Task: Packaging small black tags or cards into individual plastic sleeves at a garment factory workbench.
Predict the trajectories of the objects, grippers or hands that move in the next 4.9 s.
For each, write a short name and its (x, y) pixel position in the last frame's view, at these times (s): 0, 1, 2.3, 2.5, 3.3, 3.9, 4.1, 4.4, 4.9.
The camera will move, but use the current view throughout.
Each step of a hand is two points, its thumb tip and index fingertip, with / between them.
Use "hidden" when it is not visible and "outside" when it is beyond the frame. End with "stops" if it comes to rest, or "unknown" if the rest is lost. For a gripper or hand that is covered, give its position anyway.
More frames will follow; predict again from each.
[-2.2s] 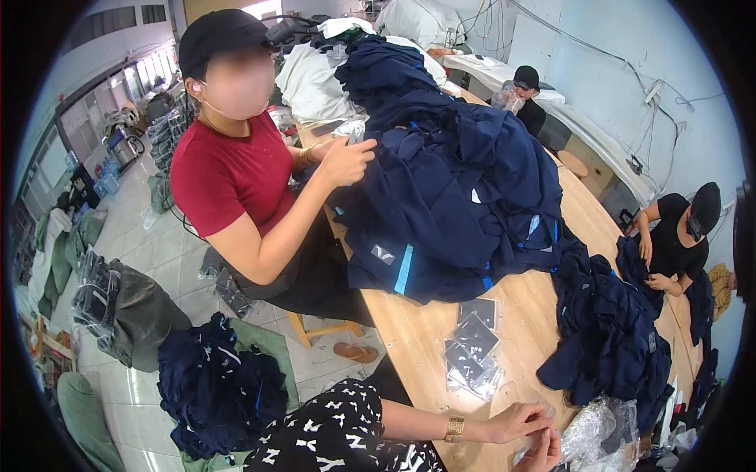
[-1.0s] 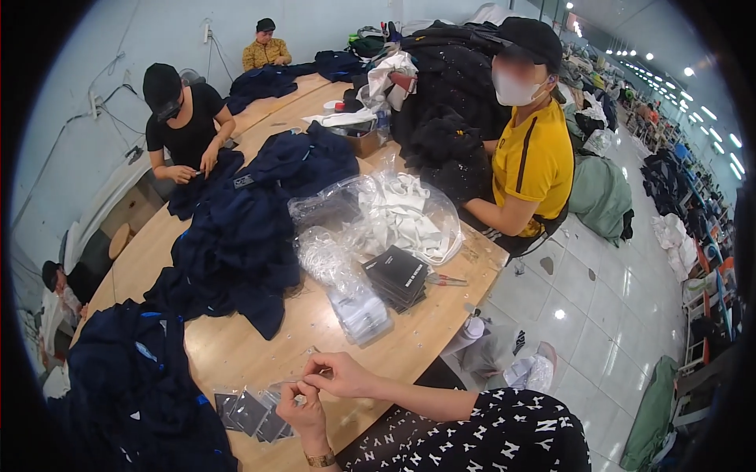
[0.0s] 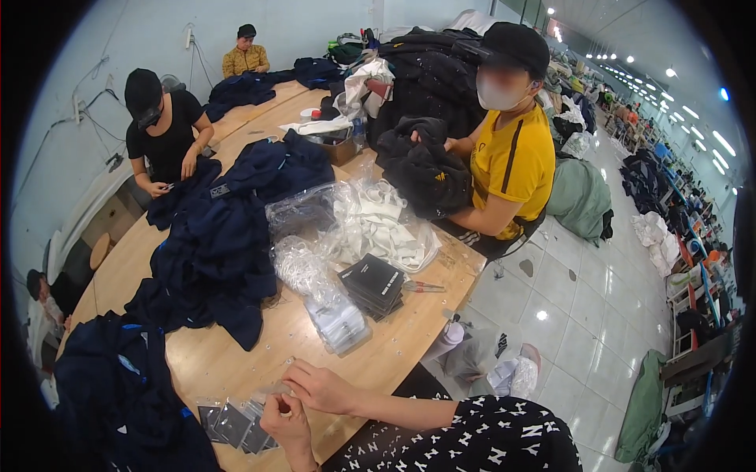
clear plastic sleeve: (275, 387) (272, 383) (286, 355) (290, 384) (261, 395) (261, 390) (273, 382) (269, 378) (248, 391)
black card tag: (374, 278) (374, 278) (374, 278) (374, 278) (369, 278) (364, 282) (312, 326) (294, 377) (298, 346)
left hand: (283, 396)/(283, 404) (281, 395)/(276, 405) (296, 385)/(288, 381) (288, 383)/(295, 370) (253, 396)/(253, 390) (247, 396)/(251, 384) (253, 386)/(262, 363) (257, 383)/(264, 372) (241, 394)/(244, 386)
right hand: (288, 387)/(287, 382) (296, 385)/(283, 369) (300, 357)/(292, 355) (297, 376)/(291, 377) (370, 282)/(381, 271) (380, 289)/(377, 280) (346, 330)/(328, 330) (323, 377)/(290, 357) (311, 347)/(301, 340)

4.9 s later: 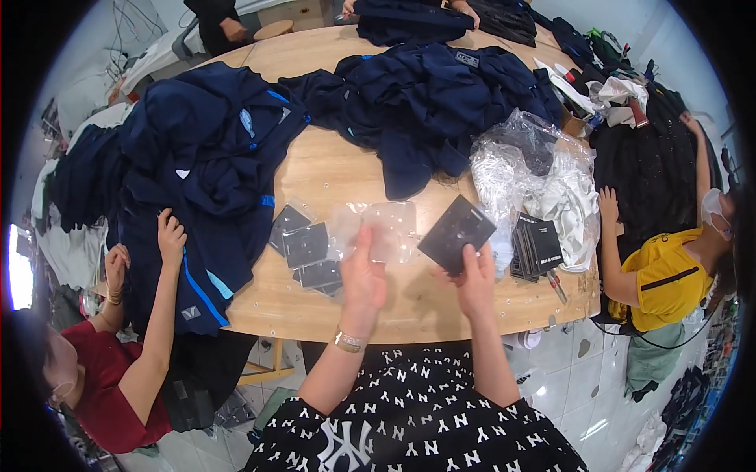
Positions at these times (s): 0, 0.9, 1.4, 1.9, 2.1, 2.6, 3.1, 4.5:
clear plastic sleeve: (373, 232) (378, 232) (377, 231) (377, 234) (375, 236) (376, 242) (377, 248) (397, 215)
black card tag: (456, 236) (444, 274) (443, 270) (453, 261) (450, 260) (454, 259) (459, 258) (442, 273)
left hand: (365, 230)/(371, 225) (382, 235)/(389, 236) (402, 250)/(402, 246) (398, 249)/(400, 245) (398, 250)/(400, 245) (400, 252)/(401, 248) (408, 265)/(410, 255) (416, 245)/(421, 236)
right hand: (467, 248)/(460, 234) (463, 258)/(462, 245) (458, 258)/(470, 223) (465, 253)/(485, 225) (464, 250)/(482, 225) (469, 255)/(471, 250) (471, 257)/(476, 251) (447, 263)/(447, 223)

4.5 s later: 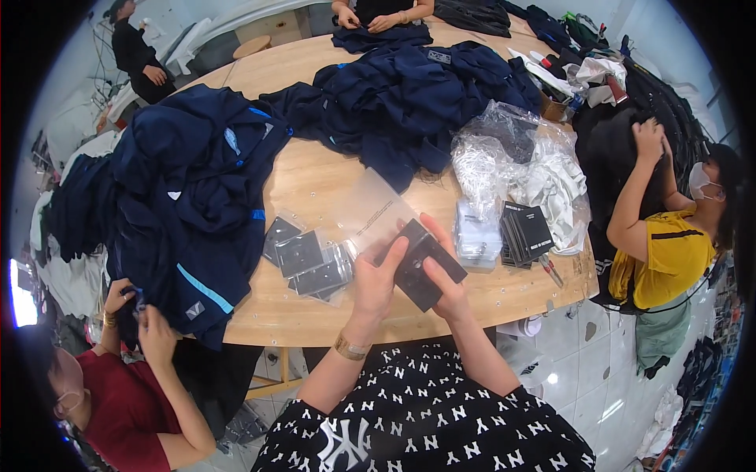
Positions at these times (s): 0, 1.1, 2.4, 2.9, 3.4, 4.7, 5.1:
clear plastic sleeve: (378, 215) (378, 221) (397, 221) (394, 223) (405, 219) (401, 223) (398, 222)
black card tag: (424, 265) (384, 228) (395, 221) (390, 221) (403, 217) (401, 223) (398, 222)
left hand: (400, 242)/(404, 233) (391, 226)/(395, 221) (407, 237)/(410, 235) (413, 241)/(417, 238) (414, 245)/(414, 253) (418, 255)/(411, 260) (418, 253)/(414, 253)
right hand: (429, 256)/(428, 217) (412, 251)/(408, 226) (419, 244)/(421, 234) (418, 252)/(417, 243) (422, 250)/(421, 240) (427, 235)/(425, 235) (426, 235)/(424, 236)

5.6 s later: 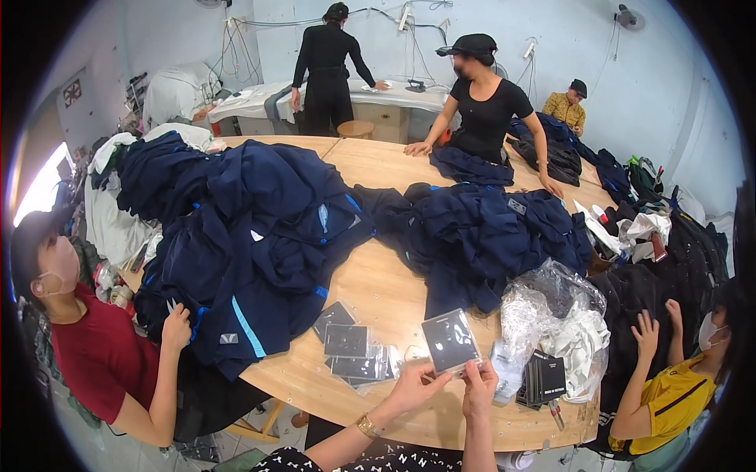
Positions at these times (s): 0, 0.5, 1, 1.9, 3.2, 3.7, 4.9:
clear plastic sleeve: (451, 342) (446, 349) (455, 347) (446, 345) (410, 339) (384, 360) (381, 361)
black card tag: (451, 342) (446, 348) (455, 345) (446, 344) (410, 338) (383, 359) (380, 361)
left hand: (448, 376)/(448, 374) (448, 378)/(449, 377) (451, 375)/(450, 376) (448, 375)/(450, 373) (415, 376)/(417, 382) (446, 432)/(426, 434) (457, 419)/(448, 417)
right hand: (471, 362)/(470, 369) (477, 360)/(471, 369) (473, 361)/(473, 366) (475, 361)/(462, 369) (435, 360)/(430, 366) (413, 370)/(424, 354) (488, 387)/(502, 374)

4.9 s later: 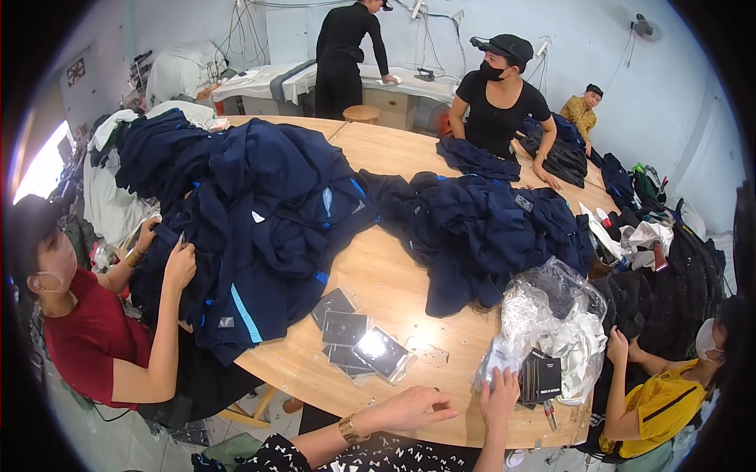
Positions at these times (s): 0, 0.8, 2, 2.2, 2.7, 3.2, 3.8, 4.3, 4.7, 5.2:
clear plastic sleeve: (499, 361) (499, 361) (495, 365) (505, 358) (418, 362) (429, 361) (421, 361) (429, 361) (424, 352) (420, 353)
left hand: (455, 415)/(446, 412) (455, 413)/(447, 409) (457, 411)/(448, 410) (453, 401)/(447, 404) (437, 372)/(435, 368) (437, 366)/(432, 371) (430, 363)/(428, 368) (442, 373)/(432, 374) (437, 369)/(427, 368) (431, 367)/(422, 365)
right hand: (484, 383)/(499, 370) (487, 378)/(496, 370) (500, 372)/(501, 371) (516, 367)/(512, 368) (446, 372)/(446, 368) (442, 373)/(438, 372) (439, 371)/(439, 372) (453, 365)/(454, 365) (437, 372)/(435, 367) (438, 371)/(440, 360)

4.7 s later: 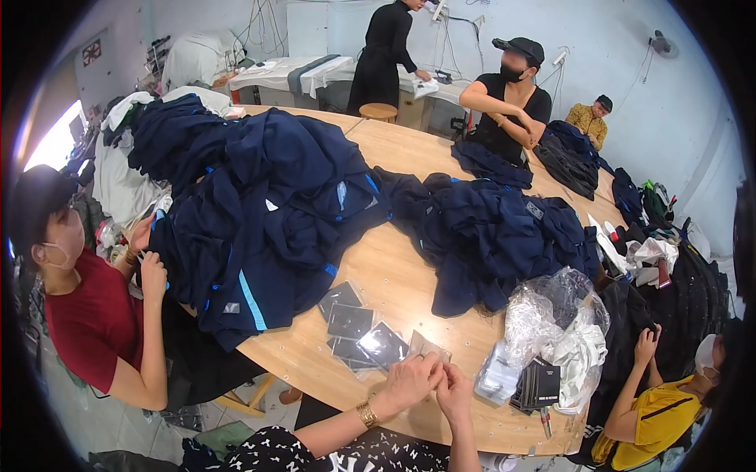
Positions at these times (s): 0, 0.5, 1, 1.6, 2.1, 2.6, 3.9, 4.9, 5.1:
clear plastic sleeve: (429, 350) (424, 351) (434, 351) (418, 351) (412, 345) (422, 344) (408, 327) (410, 322) (406, 319)
black card tag: (546, 383) (546, 383) (546, 383) (546, 383) (544, 386) (527, 374) (465, 354) (446, 368) (446, 368)
left hand: (439, 368)/(430, 367) (433, 366)/(425, 364) (443, 375)/(437, 365) (415, 357)/(417, 355) (410, 349)/(412, 349) (416, 345)/(426, 348) (413, 335)/(418, 335) (430, 331)/(437, 327) (433, 333)/(437, 325)
right hand: (439, 371)/(438, 367) (440, 371)/(442, 360) (453, 369)/(454, 362) (454, 370)/(452, 366) (540, 394)/(556, 399) (533, 382)/(546, 374) (471, 364)/(471, 355) (459, 367)/(459, 351) (458, 365)/(460, 350)

